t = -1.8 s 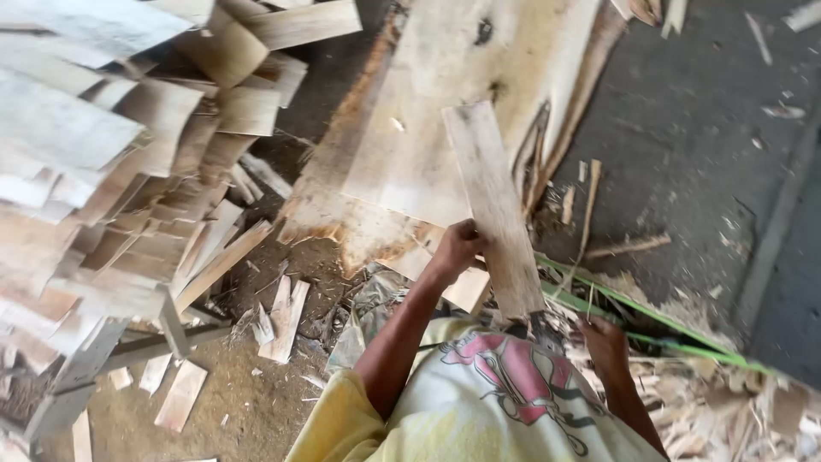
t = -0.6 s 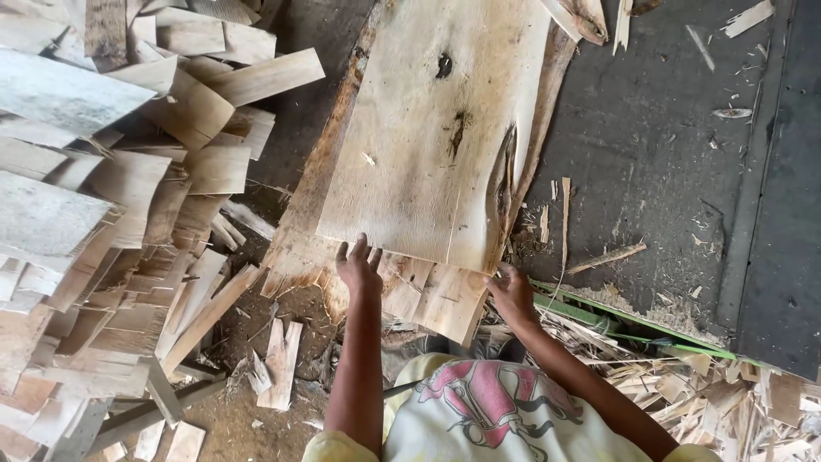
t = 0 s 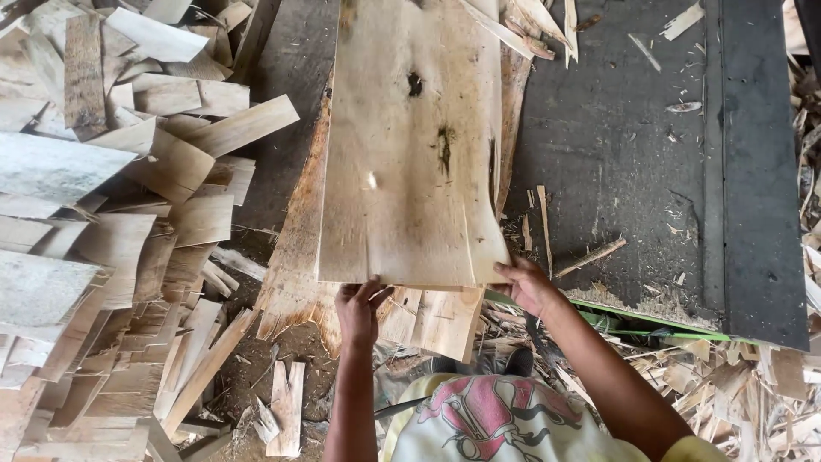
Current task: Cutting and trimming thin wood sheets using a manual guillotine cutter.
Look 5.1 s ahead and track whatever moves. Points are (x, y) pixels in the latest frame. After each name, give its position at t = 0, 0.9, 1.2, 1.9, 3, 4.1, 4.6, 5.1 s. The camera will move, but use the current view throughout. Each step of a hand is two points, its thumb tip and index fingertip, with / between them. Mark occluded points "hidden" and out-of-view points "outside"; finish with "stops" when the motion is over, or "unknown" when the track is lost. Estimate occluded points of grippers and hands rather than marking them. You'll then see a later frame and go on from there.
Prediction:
wide veneer sheet with dark knots: (413, 115) (407, 112) (484, 89) (601, 91) (606, 134) (601, 114) (638, 115) (624, 124)
thin straight veneer sliver: hidden hidden hidden hidden hidden (492, 98) (492, 98) (508, 39)
left hand: (373, 279)/(372, 281) (396, 228)/(405, 236) (512, 217)/(494, 182) (471, 215)/(444, 197) (474, 190)/(449, 176) (477, 184)/(447, 171) (474, 184)/(449, 173) (475, 188)/(450, 177)
right hand: (497, 264)/(490, 259) (423, 279)/(435, 233) (505, 218)/(510, 216) (645, 265)/(647, 265) (628, 321)/(617, 333) (512, 104)/(523, 76) (542, 110)/(562, 67) (488, 98)/(505, 83)

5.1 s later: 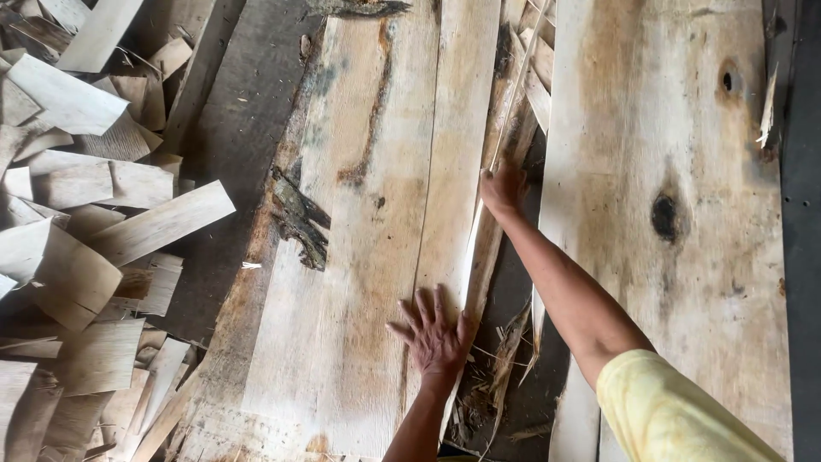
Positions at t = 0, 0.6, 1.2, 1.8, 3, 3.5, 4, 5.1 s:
wide veneer sheet with dark knots: (667, 237) (667, 237) (667, 249) (653, 251) (613, 403) outside outside outside
thin straight veneer sliver: (511, 109) (299, 112) hidden hidden hidden hidden hidden hidden
thin curled veneer strip: hidden hidden hidden hidden hidden outside hidden (669, 331)
left hand: (467, 311)/(435, 285) (465, 315)/(435, 285) (455, 320)/(429, 292) (461, 330)/(424, 295) outside outside outside outside
right hand: (482, 170)/(505, 150) (375, 203)/(371, 167) (551, 367)/(587, 334) outside outside outside outside (514, 407)/(552, 378)

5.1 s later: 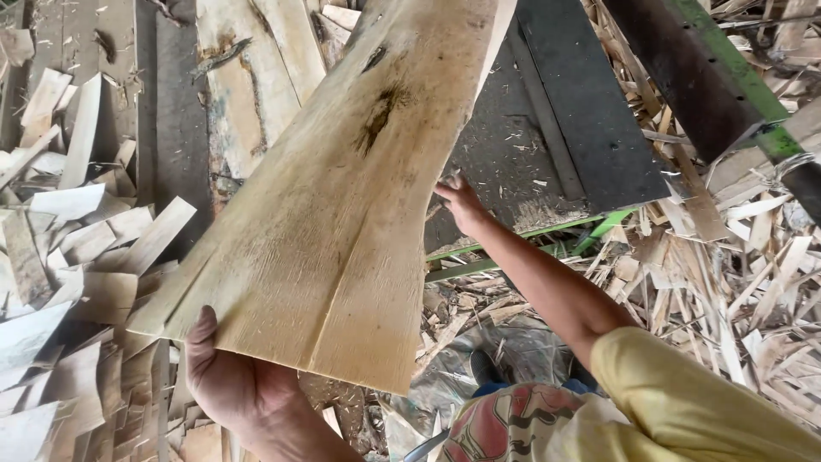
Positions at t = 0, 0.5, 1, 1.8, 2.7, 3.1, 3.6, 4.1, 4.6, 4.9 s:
wide veneer sheet with dark knots: (359, 128) (380, 127) (509, 158) (496, 161) (604, 84) (585, 85) (581, 93) (583, 87) (596, 91) (596, 88)
thin curled veneer strip: (481, 77) (564, 120) hidden hidden hidden hidden hidden hidden hidden hidden
green guillotine blade lever with black handle: (712, 71) (712, 71) (712, 71) (712, 71) (800, 11) (789, 13) (774, 14) (742, 31) (763, 32) (778, 27)
left hand: (192, 320)/(212, 276) (268, 299)/(278, 290) (473, 339)/(489, 334) (478, 358)/(490, 355) (635, 279)/(637, 277) (641, 268)/(644, 267) (645, 282)/(652, 279) (642, 277)/(648, 274) (644, 266)/(647, 262) (648, 266)/(650, 265)
right hand: (428, 186)/(457, 168) (552, 105)/(543, 112) (635, 214)/(666, 192) (576, 272)/(575, 272) outside outside outside outside outside outside

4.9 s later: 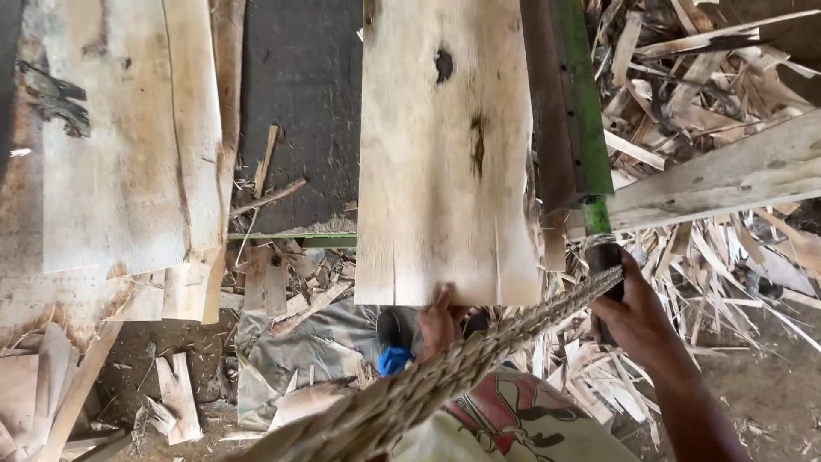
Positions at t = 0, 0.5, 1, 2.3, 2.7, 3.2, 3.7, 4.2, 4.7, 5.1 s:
wide veneer sheet with dark knots: (445, 103) (442, 65) (442, 49) (423, 61) (412, 63) (422, 63) (429, 74) (422, 76) (405, 98) (396, 115)
green guillotine blade lever with black handle: (571, 103) (574, 99) (568, 92) (544, 98) (534, 85) (539, 102) (536, 132) (547, 112) (547, 83) (547, 83)
left hand: (445, 288)/(452, 285) (445, 220)/(446, 217) (445, 212)/(450, 214) (436, 209)/(440, 208) (436, 224)/(439, 224) (442, 219)/(447, 222) (443, 214)/(445, 219) (425, 239)/(430, 237) (355, 300)/(364, 294) (337, 235)/(339, 239)
right hand: (587, 294)/(594, 257) (580, 286)/(596, 250) (581, 294)/(599, 245) (561, 288)/(586, 247) (559, 285)/(582, 242) (558, 291)/(580, 252) (534, 294)/(553, 273) (558, 297)/(577, 276) (572, 285)/(548, 272) (477, 270)/(504, 251)

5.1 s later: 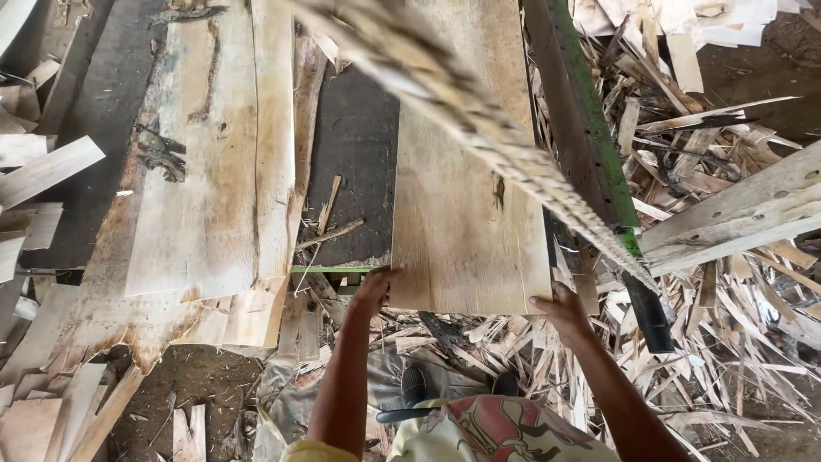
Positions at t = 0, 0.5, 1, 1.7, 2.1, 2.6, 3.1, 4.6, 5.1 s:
wide veneer sheet with dark knots: (464, 160) (454, 182) (339, 191) outside outside outside outside hidden hidden
narrow veneer sheet with bark edge: (227, 128) (227, 128) (227, 128) (227, 128) (227, 128) (227, 128) (227, 128) (274, 138) (535, 164)
left hand: (401, 265)/(397, 272) (404, 276)/(398, 271) (340, 323)/(335, 329) outside outside (196, 360)/(197, 353) (257, 271)/(217, 263) (305, 320)/(313, 304) (482, 310)/(483, 298)
right hand: (533, 298)/(554, 283) (505, 348)/(511, 340) (467, 329)/(459, 316) (130, 262)/(121, 246) (32, 366)/(29, 357) (283, 323)/(279, 314) (344, 325)/(343, 319) (319, 309)/(337, 287) (541, 319)/(562, 303)

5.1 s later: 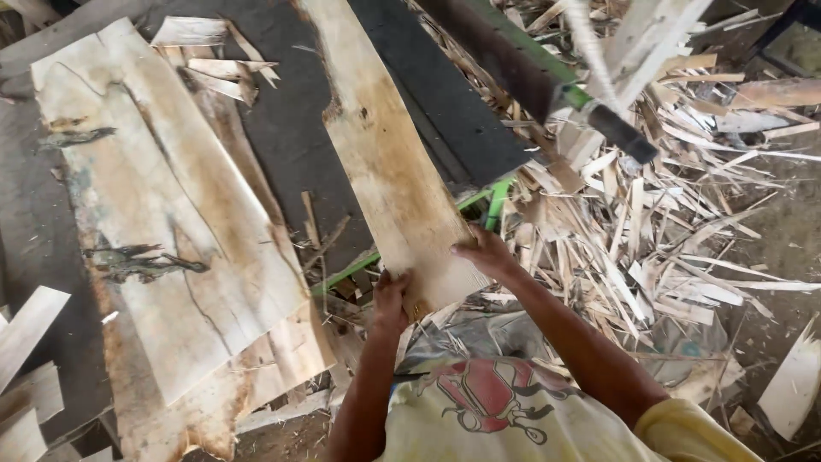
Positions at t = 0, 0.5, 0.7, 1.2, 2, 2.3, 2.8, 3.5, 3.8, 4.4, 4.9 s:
narrow veneer sheet with bark edge: (375, 122) (408, 108) (400, 114) (396, 87) (358, 120) stops
green guillotine blade lever with black handle: (507, 45) (507, 45) (507, 45) (507, 45) (507, 45) (507, 45) (507, 45) (507, 45) (507, 45) (507, 45) (487, 31)
long forked veneer offcut: hidden hidden hidden hidden hidden (423, 20) (410, 35) outside (336, 28) (280, 275) (287, 225)
left hand: (407, 269)/(405, 259) (457, 242)/(446, 235) (456, 235)/(441, 229) (441, 230)/(418, 230) (471, 114)/(445, 112) (475, 108)/(448, 107) (471, 118)/(444, 118) (487, 107)/(459, 110) (358, 40)/(358, 36) (272, 264)/(278, 266) (298, 193)/(304, 209)
right hand: (455, 247)/(470, 223) (526, 244)/(522, 235) (536, 236)/(529, 228) (531, 213)/(523, 215) (492, 117)/(484, 132) (471, 106)/(470, 118) (468, 125)/(470, 128) (553, 20)/(544, 23) (546, 23)/(530, 26) (533, 19)/(521, 5) (595, 79)/(579, 63)

